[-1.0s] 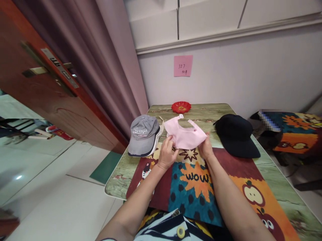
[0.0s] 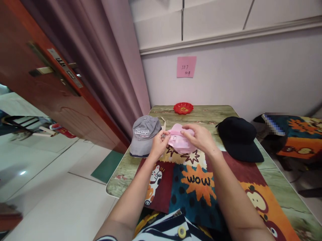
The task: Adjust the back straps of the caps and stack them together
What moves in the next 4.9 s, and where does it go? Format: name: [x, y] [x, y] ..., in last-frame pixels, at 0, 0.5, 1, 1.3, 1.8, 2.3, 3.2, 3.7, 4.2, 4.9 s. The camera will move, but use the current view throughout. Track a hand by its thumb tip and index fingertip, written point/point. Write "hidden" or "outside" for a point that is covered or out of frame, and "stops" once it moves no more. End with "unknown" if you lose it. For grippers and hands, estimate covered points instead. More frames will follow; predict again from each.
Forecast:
pink cap: [181, 139] [187, 137] stops
left hand: [171, 136]/[170, 137] [175, 135]/[179, 134] [182, 133]/[181, 129] [184, 134]/[185, 130] [186, 134]/[188, 131] [184, 132]/[182, 127] [185, 136]/[185, 129] [186, 137]/[186, 130] stops
right hand: [183, 131]/[182, 130] [198, 131]/[196, 132] [196, 125]/[194, 126] [184, 131]/[184, 134] [185, 130]/[185, 132] [189, 127]/[190, 133] [187, 129]/[189, 135] [188, 130]/[189, 135] [188, 130]/[190, 134] [186, 133]/[188, 137]

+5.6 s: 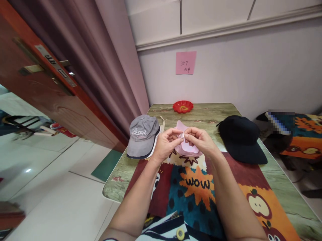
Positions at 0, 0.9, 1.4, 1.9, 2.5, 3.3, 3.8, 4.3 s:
left hand: [185, 140]/[182, 134] [185, 142]/[183, 136] [184, 141]/[181, 135] [184, 142]/[182, 136] [181, 135]/[177, 139] [172, 141]/[176, 137] [180, 138]/[178, 140] [180, 139]/[179, 141]
right hand: [184, 135]/[185, 138] [183, 136]/[184, 140] [183, 136]/[184, 137] [182, 136]/[183, 134] [178, 140]/[178, 134] [182, 145]/[180, 140] [191, 141]/[186, 134] [189, 140]/[190, 144]

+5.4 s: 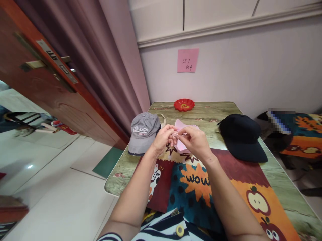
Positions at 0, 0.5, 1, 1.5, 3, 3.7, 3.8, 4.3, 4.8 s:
left hand: [177, 129]/[177, 130] [186, 141]/[183, 133] [187, 140]/[184, 133] [188, 139]/[186, 133] [190, 140]/[189, 135] [190, 142]/[190, 137] [190, 141]/[189, 137] stops
right hand: [178, 135]/[179, 137] [188, 129]/[188, 134] [187, 133]/[190, 137] [187, 134]/[191, 136] [189, 137]/[192, 139] [189, 137]/[190, 139] [189, 136]/[190, 139] [189, 135]/[192, 139] [188, 133]/[190, 137]

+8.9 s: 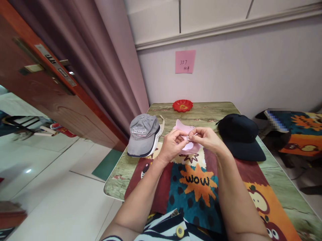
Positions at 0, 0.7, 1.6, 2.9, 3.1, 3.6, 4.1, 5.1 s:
left hand: [189, 141]/[188, 138] [189, 140]/[188, 137] [189, 141]/[188, 137] [186, 139]/[183, 135] [186, 139]/[183, 135] [186, 137]/[185, 134] [184, 133]/[181, 138] [182, 133]/[180, 137]
right hand: [188, 138]/[190, 139] [189, 137]/[190, 139] [188, 137]/[190, 138] [184, 137]/[184, 135] [184, 138]/[184, 132] [184, 138]/[183, 131] [185, 136]/[184, 132] [182, 136]/[180, 131]

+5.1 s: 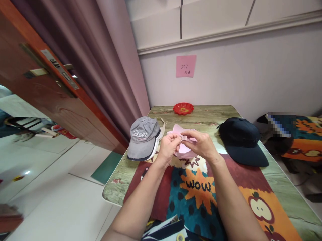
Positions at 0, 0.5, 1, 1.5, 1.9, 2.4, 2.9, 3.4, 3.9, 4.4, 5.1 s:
pink cap: [185, 142] [184, 141] [184, 142] [183, 142] [184, 141] [184, 141] [182, 141] [181, 140] [180, 137] [181, 139] [182, 140]
left hand: [184, 137]/[182, 141] [181, 138]/[177, 141] [183, 137]/[180, 141] [178, 137]/[175, 140] [178, 136]/[176, 132] [182, 140]/[181, 143] [182, 144]/[182, 143] [181, 145]/[178, 147] [182, 145]/[178, 149] [180, 142]/[179, 147] [167, 135]/[172, 131]
right hand: [184, 140]/[181, 135] [184, 141]/[182, 138] [182, 140]/[180, 136] [183, 141]/[182, 137] [184, 140]/[183, 137] [186, 140]/[187, 145] [184, 140]/[185, 145] [182, 142]/[182, 146] [183, 144]/[184, 149] [184, 141]/[185, 147] [197, 133]/[193, 132]

